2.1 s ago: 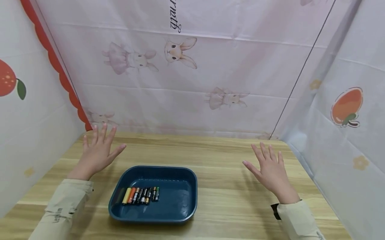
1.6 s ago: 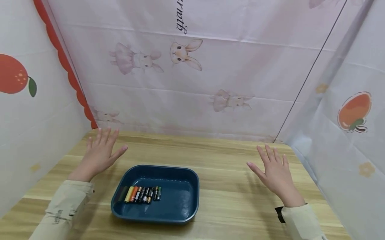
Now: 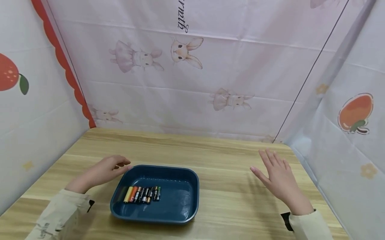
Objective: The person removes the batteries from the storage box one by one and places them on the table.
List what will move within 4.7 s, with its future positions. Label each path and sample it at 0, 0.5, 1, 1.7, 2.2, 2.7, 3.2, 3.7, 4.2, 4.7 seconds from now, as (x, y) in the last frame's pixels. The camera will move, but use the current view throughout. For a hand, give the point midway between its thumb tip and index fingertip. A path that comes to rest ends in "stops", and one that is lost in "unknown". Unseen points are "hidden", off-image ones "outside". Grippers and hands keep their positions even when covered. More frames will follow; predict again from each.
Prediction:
right hand: (252, 160) (249, 164) (247, 168) (238, 170) (227, 162) (212, 158) (192, 154) (172, 158) (158, 176) (162, 189)

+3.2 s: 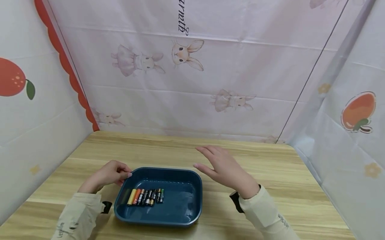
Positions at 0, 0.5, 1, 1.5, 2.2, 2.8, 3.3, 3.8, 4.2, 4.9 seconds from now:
green battery: (162, 195) (162, 195) (162, 195) (162, 195) hidden hidden hidden hidden (173, 178) (193, 169)
right hand: (193, 157) (173, 160) (159, 178) (163, 191) (160, 196) (161, 195) (161, 194) (164, 186) (171, 179) (191, 170)

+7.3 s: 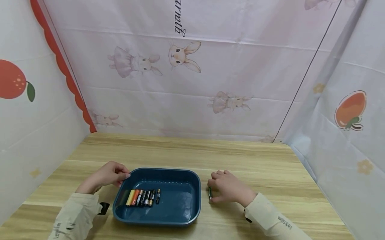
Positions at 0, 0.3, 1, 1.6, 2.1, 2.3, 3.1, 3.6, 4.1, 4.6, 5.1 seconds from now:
right hand: (208, 195) (208, 195) (206, 194) (208, 196) (208, 196) (207, 195) (197, 177) (185, 172) (175, 172) (166, 181) (158, 186)

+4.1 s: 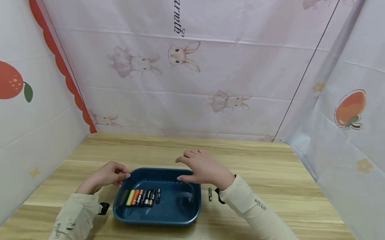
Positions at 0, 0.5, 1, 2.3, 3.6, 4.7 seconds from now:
slim black battery: (158, 195) (158, 195) (158, 195) (158, 197) hidden (164, 186)
right hand: (174, 170) (166, 179) (158, 184) (153, 197) (154, 198) (162, 190)

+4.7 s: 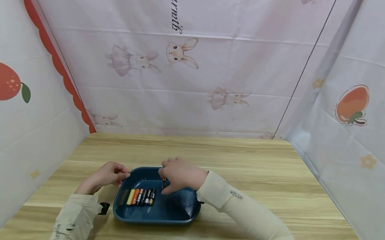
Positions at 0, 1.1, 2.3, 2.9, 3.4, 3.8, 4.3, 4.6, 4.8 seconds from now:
slim black battery: (164, 183) (188, 172) (215, 187) (213, 190) (213, 193) (216, 191) stops
right hand: (161, 186) (186, 176) (214, 189) (212, 192) (211, 194) (211, 191) (200, 179) (187, 179) (182, 179)

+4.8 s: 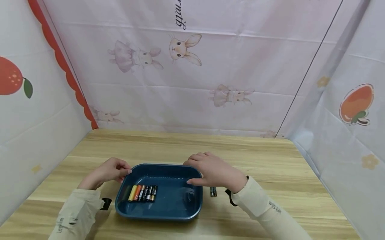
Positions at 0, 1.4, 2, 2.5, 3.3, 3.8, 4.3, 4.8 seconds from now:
black and copper battery: (154, 193) (154, 193) (154, 193) (155, 194) hidden hidden (162, 188) (171, 182)
right hand: (183, 173) (154, 180) (154, 190) (155, 195) (154, 194) (157, 195) (158, 189) (169, 184)

